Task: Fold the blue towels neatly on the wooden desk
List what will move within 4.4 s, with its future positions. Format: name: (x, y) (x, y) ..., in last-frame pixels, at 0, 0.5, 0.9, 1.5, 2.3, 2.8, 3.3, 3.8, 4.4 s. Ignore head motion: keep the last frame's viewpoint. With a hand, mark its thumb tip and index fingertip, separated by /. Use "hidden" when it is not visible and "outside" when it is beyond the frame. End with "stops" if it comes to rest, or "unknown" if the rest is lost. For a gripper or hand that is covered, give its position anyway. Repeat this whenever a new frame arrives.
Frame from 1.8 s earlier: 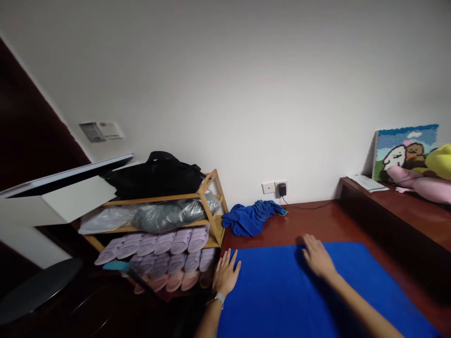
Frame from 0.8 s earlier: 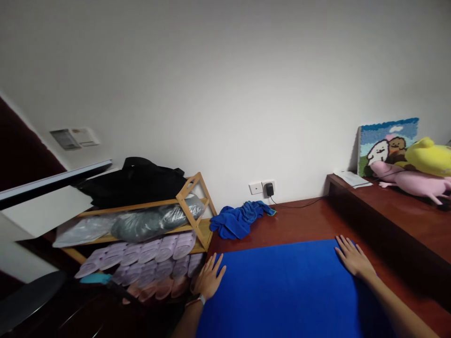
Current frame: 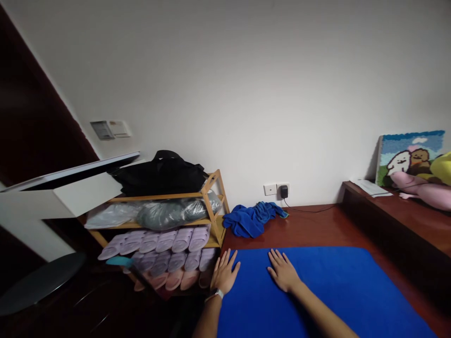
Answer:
right hand: (270, 266)/(270, 251) (353, 262)/(348, 250) (356, 261)/(354, 249) stops

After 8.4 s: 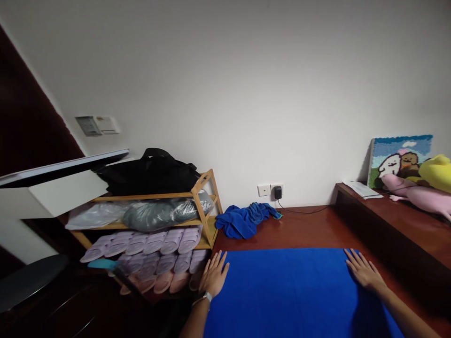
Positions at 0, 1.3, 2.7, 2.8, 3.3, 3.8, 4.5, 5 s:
right hand: (349, 264)/(345, 253) (342, 257)/(343, 246) (311, 263)/(311, 250) (326, 262)/(327, 249) (343, 260)/(345, 248) (289, 258)/(288, 247) (332, 259)/(334, 248) unknown

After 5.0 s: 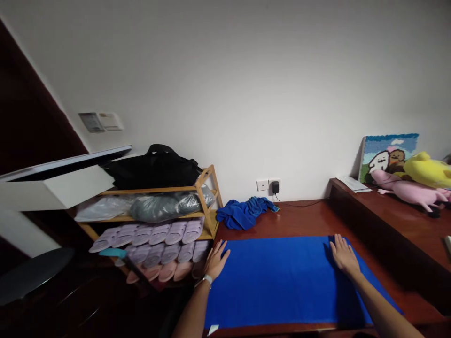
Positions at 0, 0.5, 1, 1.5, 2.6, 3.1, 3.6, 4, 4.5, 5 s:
left hand: (226, 251)/(225, 242) (232, 287)/(233, 270) (230, 287)/(232, 270) (230, 288)/(232, 270) (230, 291)/(230, 272) (229, 283)/(230, 271) (232, 255)/(230, 244) stops

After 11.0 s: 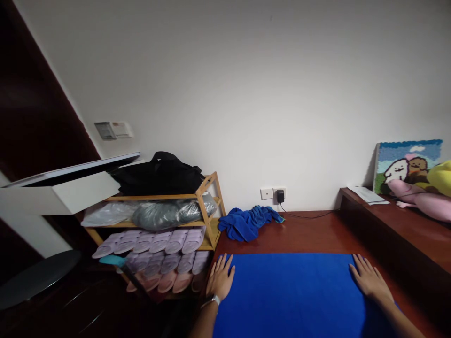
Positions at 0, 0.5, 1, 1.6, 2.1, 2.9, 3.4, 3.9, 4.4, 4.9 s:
right hand: (353, 269)/(353, 257) (352, 270)/(351, 257) (353, 270)/(351, 258) (283, 265)/(283, 251) (326, 265)/(327, 253) (323, 261)/(322, 249) (272, 270)/(274, 256) (353, 271)/(353, 258) (347, 267)/(346, 256) (257, 274)/(259, 259)

